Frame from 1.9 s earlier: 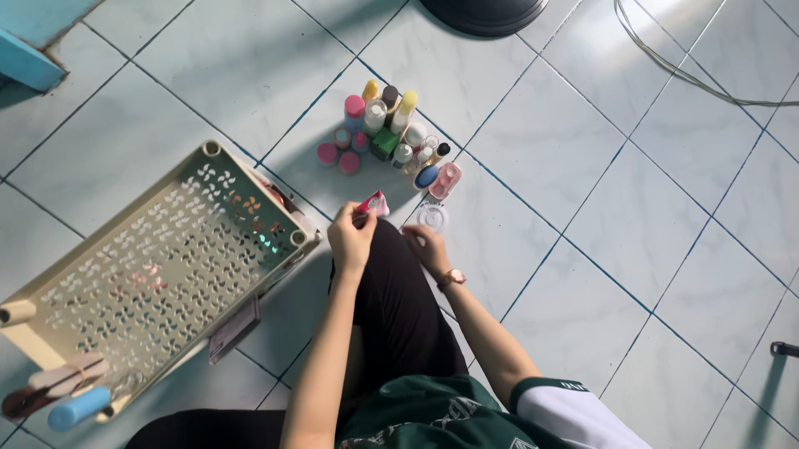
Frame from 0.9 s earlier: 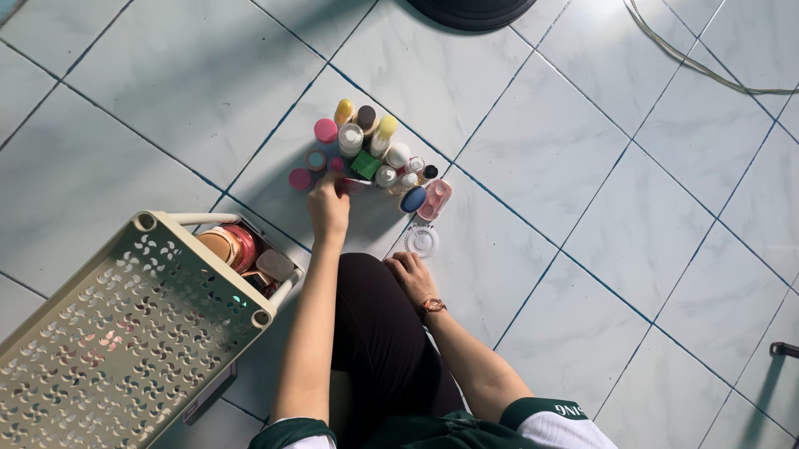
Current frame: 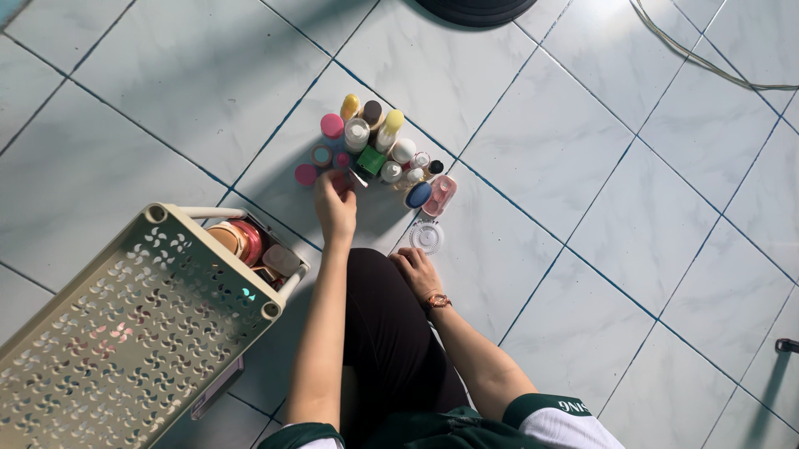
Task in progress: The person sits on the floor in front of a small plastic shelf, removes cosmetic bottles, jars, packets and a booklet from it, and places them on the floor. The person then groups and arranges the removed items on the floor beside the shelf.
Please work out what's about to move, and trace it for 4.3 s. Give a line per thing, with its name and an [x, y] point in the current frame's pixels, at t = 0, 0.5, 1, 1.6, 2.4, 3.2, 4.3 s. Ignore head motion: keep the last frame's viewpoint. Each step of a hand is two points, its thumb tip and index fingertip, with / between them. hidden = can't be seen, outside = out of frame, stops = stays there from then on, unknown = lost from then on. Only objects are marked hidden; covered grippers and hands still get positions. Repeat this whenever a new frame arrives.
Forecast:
left hand: [350, 187]/[340, 171] [337, 253]/[334, 247] [330, 332]/[329, 324] [345, 368]/[340, 366] [218, 423]/[190, 420] [146, 428]/outside outside
right hand: [394, 268]/[390, 256] [397, 266]/[392, 250] [401, 254]/[396, 237] [405, 247]/[398, 236] [308, 360]/[295, 368] outside/[70, 438] [157, 435]/[131, 390]

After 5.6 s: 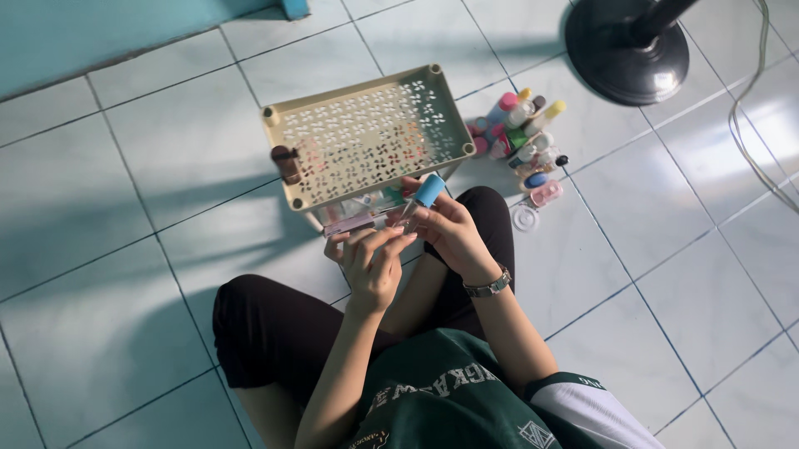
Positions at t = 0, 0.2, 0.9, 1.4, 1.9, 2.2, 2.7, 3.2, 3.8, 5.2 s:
clear bottle with light blue cap: [423, 198] [454, 203] [504, 209] [527, 191] [515, 166] [512, 160] stops
left hand: [395, 233]/[410, 234] [423, 237]/[436, 236] [470, 244]/[470, 218] [487, 229]/[488, 203] [491, 191]/[492, 173] [487, 179]/[494, 165] [485, 183]/[491, 166] [483, 184]/[485, 170] [482, 179]/[481, 169] [468, 266]/[469, 230]
right hand: [422, 208]/[406, 180] [444, 223]/[429, 195] [486, 226]/[490, 207] [505, 200]/[515, 190] [497, 173]/[506, 162] [497, 167]/[504, 162] [497, 168]/[500, 167] [497, 173]/[502, 168] [489, 178]/[495, 171] [475, 229]/[486, 208]

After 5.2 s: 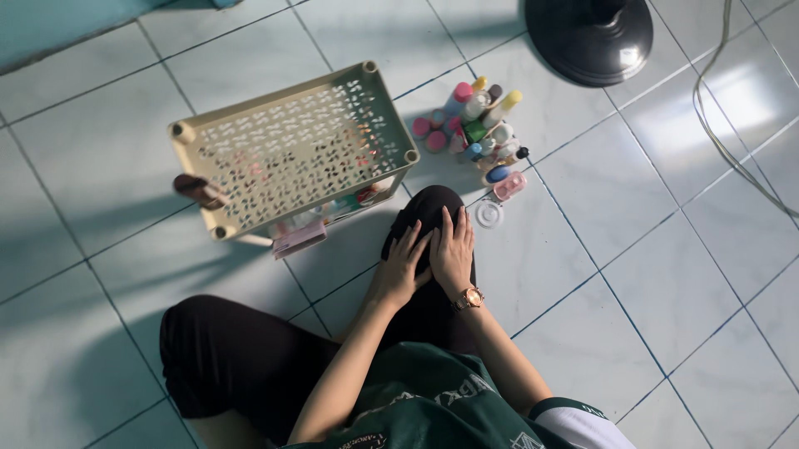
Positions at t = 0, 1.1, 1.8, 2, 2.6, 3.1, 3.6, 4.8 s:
brown tube bundled with eyebrow brush: [200, 191] [200, 191] [219, 180] [216, 176] [234, 203] [265, 223] [282, 229] [423, 207]
left hand: [431, 269]/[429, 233] [229, 248]/[208, 236] [232, 198]/[219, 179] [234, 190]/[222, 185] [246, 219]/[238, 217] [277, 239]/[260, 234] [292, 242]/[277, 234] [412, 221]/[409, 199]
right hand: [436, 230]/[447, 207] [352, 254]/[341, 248] [253, 192]/[238, 163] [254, 190]/[239, 162] [280, 216]/[266, 195] [308, 234]/[293, 213] [332, 237]/[308, 217] [421, 233]/[430, 199]

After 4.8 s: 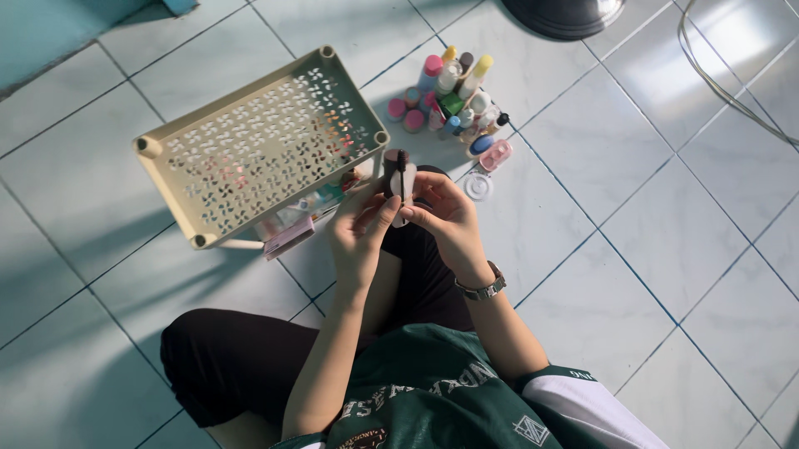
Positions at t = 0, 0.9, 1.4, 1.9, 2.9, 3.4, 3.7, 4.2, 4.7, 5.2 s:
brown tube bundled with eyebrow brush: [398, 185] [461, 180] [450, 155] [453, 142] [456, 138] [462, 134] stops
left hand: [393, 201]/[387, 179] [455, 193]/[456, 172] [438, 171]/[443, 149] [437, 164]/[444, 143] [444, 168]/[444, 152] [444, 164]/[444, 155] [450, 181]/[451, 178] [442, 204]/[447, 191] [415, 243]/[409, 214] [394, 267]/[377, 240]
right hand: [404, 212]/[410, 176] [457, 196]/[467, 177] [446, 168]/[454, 154] [451, 160]/[456, 152] [440, 199]/[451, 182] [443, 205]/[448, 185] [444, 208]/[446, 193] [444, 211]/[447, 194] [425, 234]/[415, 204] [398, 244]/[390, 222]

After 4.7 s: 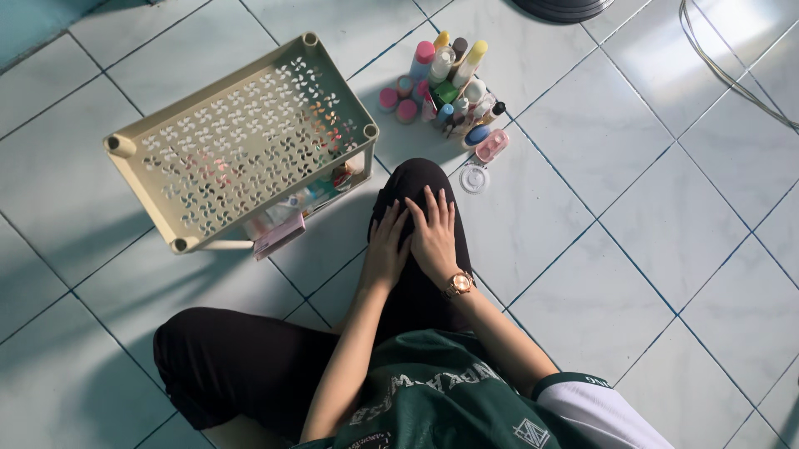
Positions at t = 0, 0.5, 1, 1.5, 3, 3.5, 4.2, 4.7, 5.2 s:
pink illustrated flat box: [280, 234] [280, 234] [280, 234] [280, 234] [292, 232] [299, 239] [303, 252] [305, 250] [333, 252]
left hand: [409, 237]/[403, 208] [389, 262]/[371, 235] [397, 258]/[378, 228] [391, 252]/[379, 234] [286, 248]/[279, 236] [287, 250]/[277, 242] [271, 246]/[274, 242] [270, 246]/[275, 241] [310, 251]/[310, 245]
right hand: [419, 228]/[409, 198] [392, 239]/[383, 216] [402, 236]/[392, 216] [407, 236]/[395, 218] [326, 230]/[316, 208] [323, 228]/[318, 210] [331, 225]/[324, 218] [331, 225]/[324, 220] [368, 246]/[361, 228]

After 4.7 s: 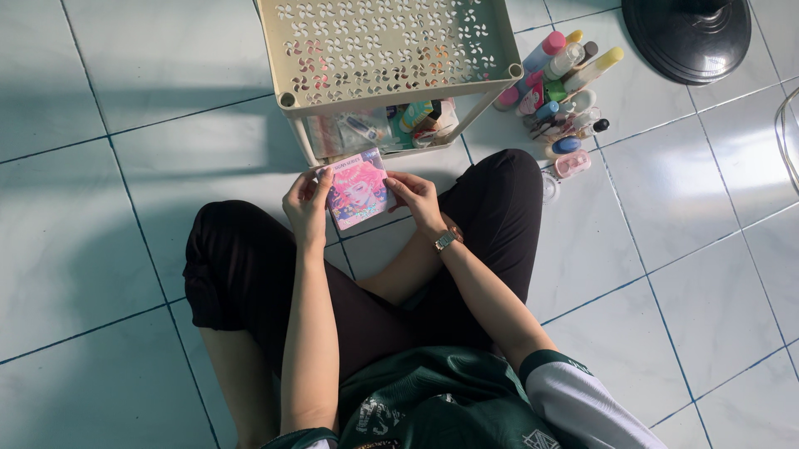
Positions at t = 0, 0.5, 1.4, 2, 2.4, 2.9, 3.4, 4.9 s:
pink illustrated flat box: [358, 188] [392, 199] [574, 267] [590, 235] [594, 233] [598, 231] [605, 233] [605, 233]
left hand: [326, 170]/[328, 170] [366, 191]/[365, 186] [539, 259]/[542, 243] [527, 238]/[559, 216] [526, 237]/[558, 217] [527, 239]/[555, 220] [531, 241]/[556, 218] [481, 256]/[505, 247]
right hand: [389, 178]/[381, 171] [423, 209]/[419, 191] [559, 293]/[560, 289] [547, 249]/[584, 260] [549, 254]/[587, 264] [552, 256]/[587, 259] [555, 255]/[592, 261] [582, 261]/[609, 275]

